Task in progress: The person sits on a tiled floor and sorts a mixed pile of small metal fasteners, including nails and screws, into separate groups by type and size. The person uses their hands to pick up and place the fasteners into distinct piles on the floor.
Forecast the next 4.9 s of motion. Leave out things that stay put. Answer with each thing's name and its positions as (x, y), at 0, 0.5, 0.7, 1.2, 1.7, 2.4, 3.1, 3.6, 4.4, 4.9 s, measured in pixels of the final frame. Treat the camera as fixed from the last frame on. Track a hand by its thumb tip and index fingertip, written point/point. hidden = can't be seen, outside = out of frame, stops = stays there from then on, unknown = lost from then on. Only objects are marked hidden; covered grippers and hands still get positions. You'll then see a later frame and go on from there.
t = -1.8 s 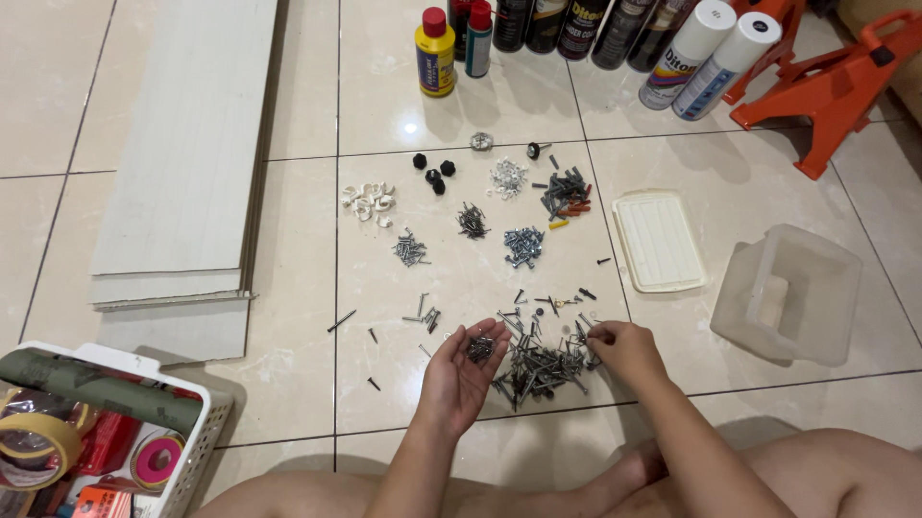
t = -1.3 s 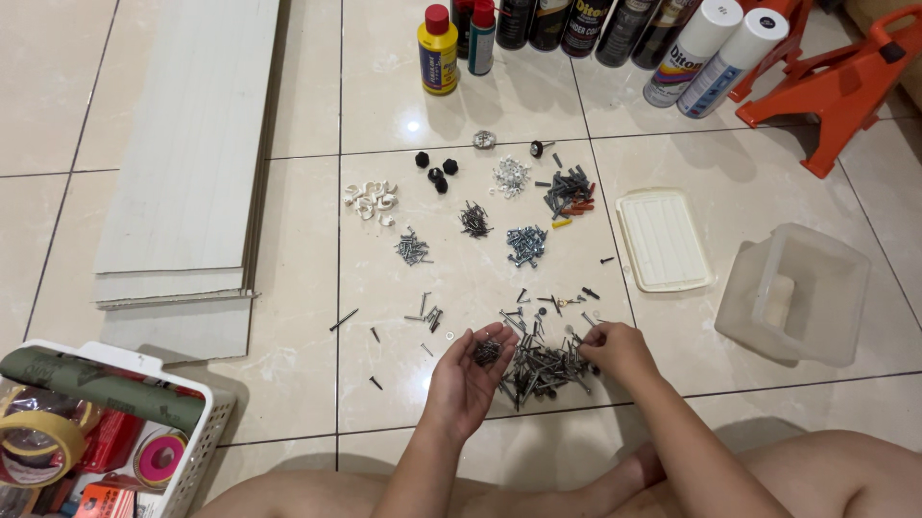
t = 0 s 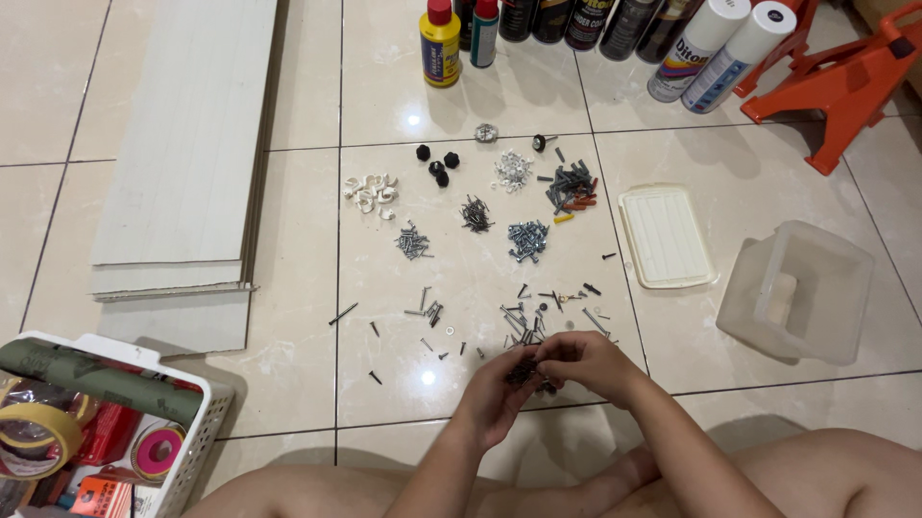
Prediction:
bunch of small dark nails: (521, 370) (521, 371) (521, 371) (519, 369) (518, 377) (517, 369) (513, 368) (513, 364) (515, 362) (490, 352)
translucent plastic container: (797, 294) (797, 294) (797, 294) (797, 294) (797, 294) (797, 294) (797, 294) (817, 280) (805, 285) (805, 285)
left hand: (518, 349)/(547, 355) (515, 350)/(543, 352) (503, 345)/(539, 349) (497, 341)/(537, 348) (496, 342)/(538, 352) (491, 338)/(531, 348) (487, 337)/(527, 345) (487, 335)/(529, 343) (490, 334)/(529, 342) (476, 334)/(499, 335)
right hand: (543, 368)/(539, 365) (541, 368)/(531, 360) (540, 358)/(538, 355) (573, 338)/(567, 326) (524, 373)/(517, 364) (596, 315)/(601, 311) (691, 318)/(691, 308) (728, 317)/(734, 315) (533, 337)/(530, 328) (577, 312)/(579, 303)

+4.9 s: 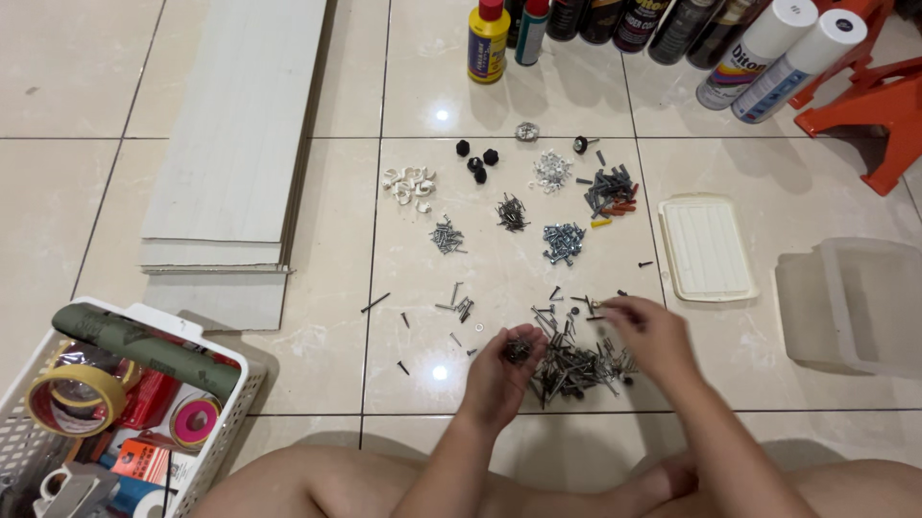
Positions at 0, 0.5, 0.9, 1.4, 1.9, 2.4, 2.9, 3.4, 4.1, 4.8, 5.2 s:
bunch of small dark nails: (516, 350) (521, 352) (525, 356) (533, 364) (530, 359) (529, 359) (528, 359) (529, 354) (508, 346) (499, 346) (499, 344)
left hand: (502, 331)/(526, 333) (507, 334)/(528, 337) (510, 335)/(539, 339) (521, 339)/(544, 346) (517, 338)/(543, 342) (517, 337)/(544, 340) (513, 337)/(542, 341) (515, 336)/(541, 337) (491, 330)/(514, 327) (484, 329)/(501, 330) (485, 328)/(502, 328)
right hand: (606, 314)/(608, 305) (610, 345)/(615, 340) (599, 352)/(612, 348) (550, 353)/(547, 344) (568, 332)/(574, 323) (568, 328)/(572, 324) (567, 328)/(572, 327) (562, 324)/(561, 320) (583, 310)/(581, 299) (638, 357)/(641, 363) (557, 359)/(547, 347)

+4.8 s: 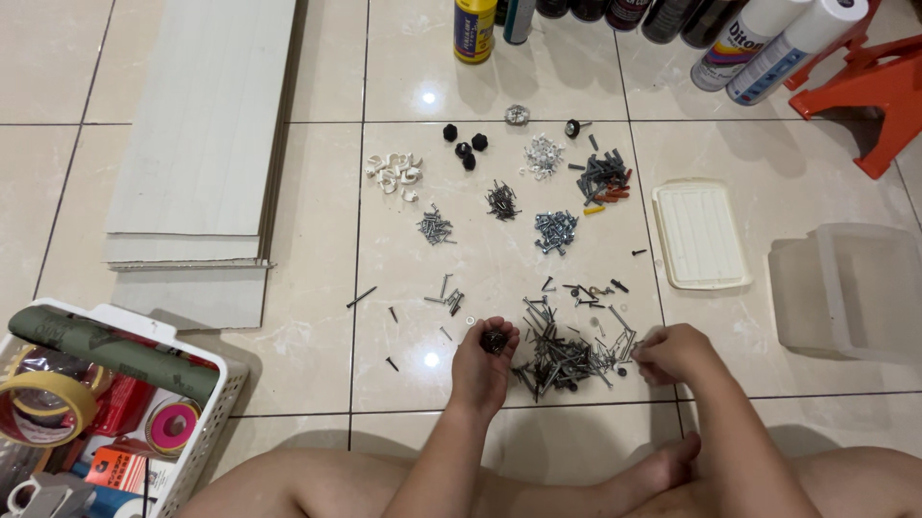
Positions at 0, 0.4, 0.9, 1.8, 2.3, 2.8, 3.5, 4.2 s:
bunch of small dark nails: (494, 340) (494, 338) (494, 338) (509, 343) (523, 351) (519, 346) (501, 335) (504, 337)
left hand: (479, 322)/(496, 324) (479, 321)/(497, 322) (479, 321)/(498, 321) (494, 325)/(516, 326) (514, 330)/(539, 336) (505, 324)/(525, 327) (490, 316)/(510, 317) (490, 319)/(514, 319)
right hand: (634, 351)/(638, 356) (553, 354)/(543, 341) (553, 349)/(550, 351) (553, 341)/(552, 338) (543, 346)/(535, 342) (546, 329)/(542, 320) (564, 355)/(565, 343) (560, 368)/(560, 352)

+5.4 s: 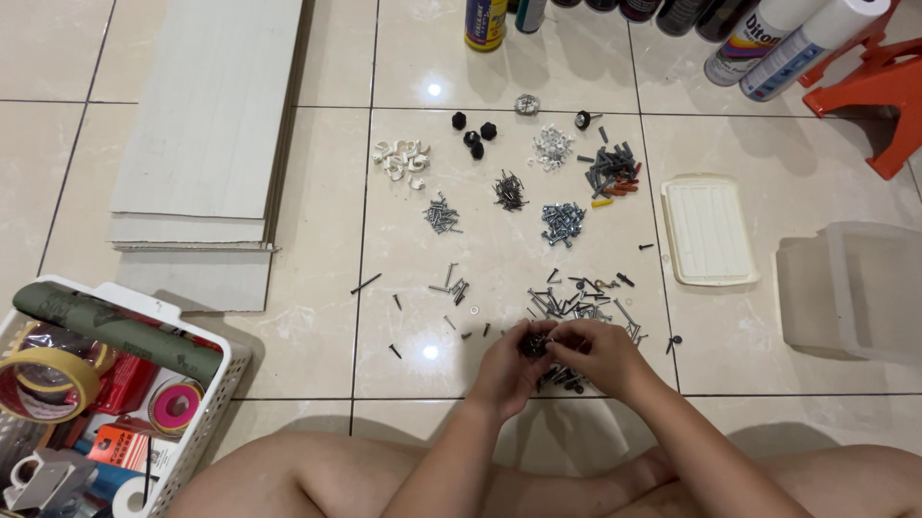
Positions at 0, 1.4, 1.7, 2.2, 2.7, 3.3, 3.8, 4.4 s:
bunch of small dark nails: (534, 344) (541, 351) (518, 331) (495, 317) (502, 323) (534, 348) stops
left hand: (520, 321)/(547, 326) (514, 317)/(560, 326) (489, 307)/(532, 310) (465, 297)/(505, 293) (473, 302)/(514, 299) (512, 319)/(548, 328) stops
right hand: (554, 349)/(555, 342) (548, 338)/(548, 330) (583, 315)/(578, 312) (552, 359)/(563, 351) (543, 362)/(555, 353) (553, 343)/(546, 337) (556, 339)/(548, 332) (573, 326)/(563, 315)

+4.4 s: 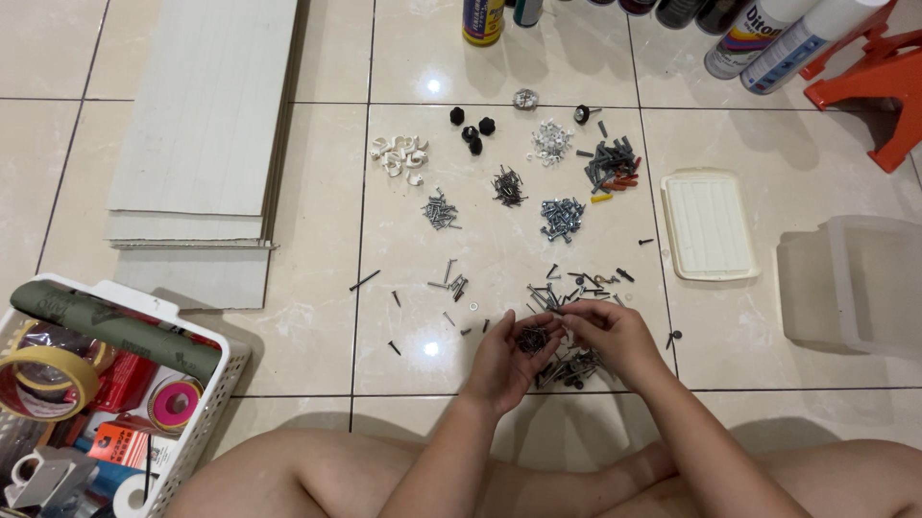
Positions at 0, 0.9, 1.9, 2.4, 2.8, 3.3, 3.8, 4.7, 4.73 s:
bunch of small dark nails: (532, 340) (494, 322) (495, 324) (490, 329) (509, 331) (501, 329) stops
left hand: (509, 313)/(549, 319) (477, 306)/(505, 301) (477, 307)/(505, 301) (472, 310)/(500, 308) (492, 310)/(519, 309) stops
right hand: (572, 322)/(563, 312) (533, 334)/(540, 329) (534, 337)/(529, 321) (531, 330)/(537, 317) (532, 319)/(530, 311) (550, 338)/(553, 328) (558, 333)/(557, 321) (547, 330)/(554, 325) (547, 331)/(554, 325)

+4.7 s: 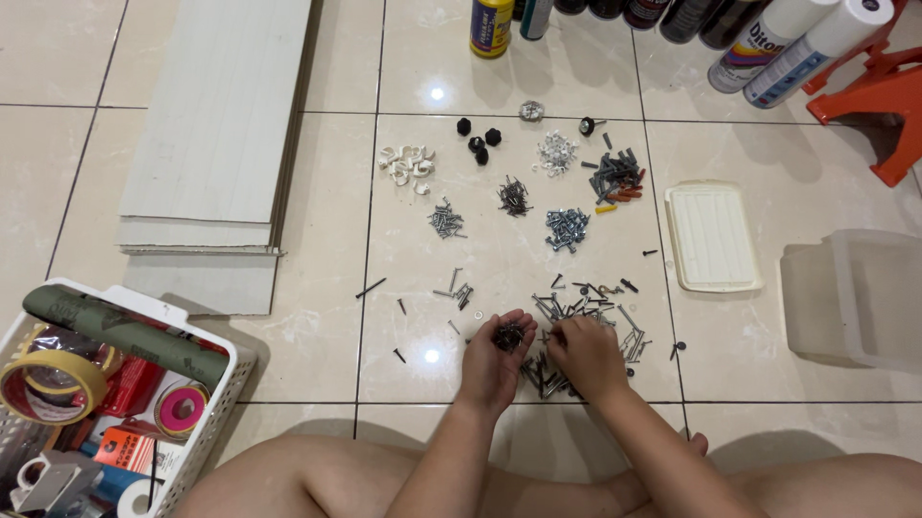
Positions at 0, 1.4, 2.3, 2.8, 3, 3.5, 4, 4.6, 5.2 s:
left hand: (494, 318)/(520, 315) (492, 318)/(518, 315) (487, 321)/(512, 320) (507, 321)/(528, 323) (495, 317)/(514, 319) (476, 313)/(495, 312) stops
right hand: (552, 339)/(559, 334) (548, 339)/(549, 323) (545, 345)/(553, 338) (547, 332)/(544, 323) (556, 344)/(557, 334) (556, 349)/(556, 340) (535, 366)/(544, 362) (543, 358)/(536, 346) (530, 372)/(534, 364)

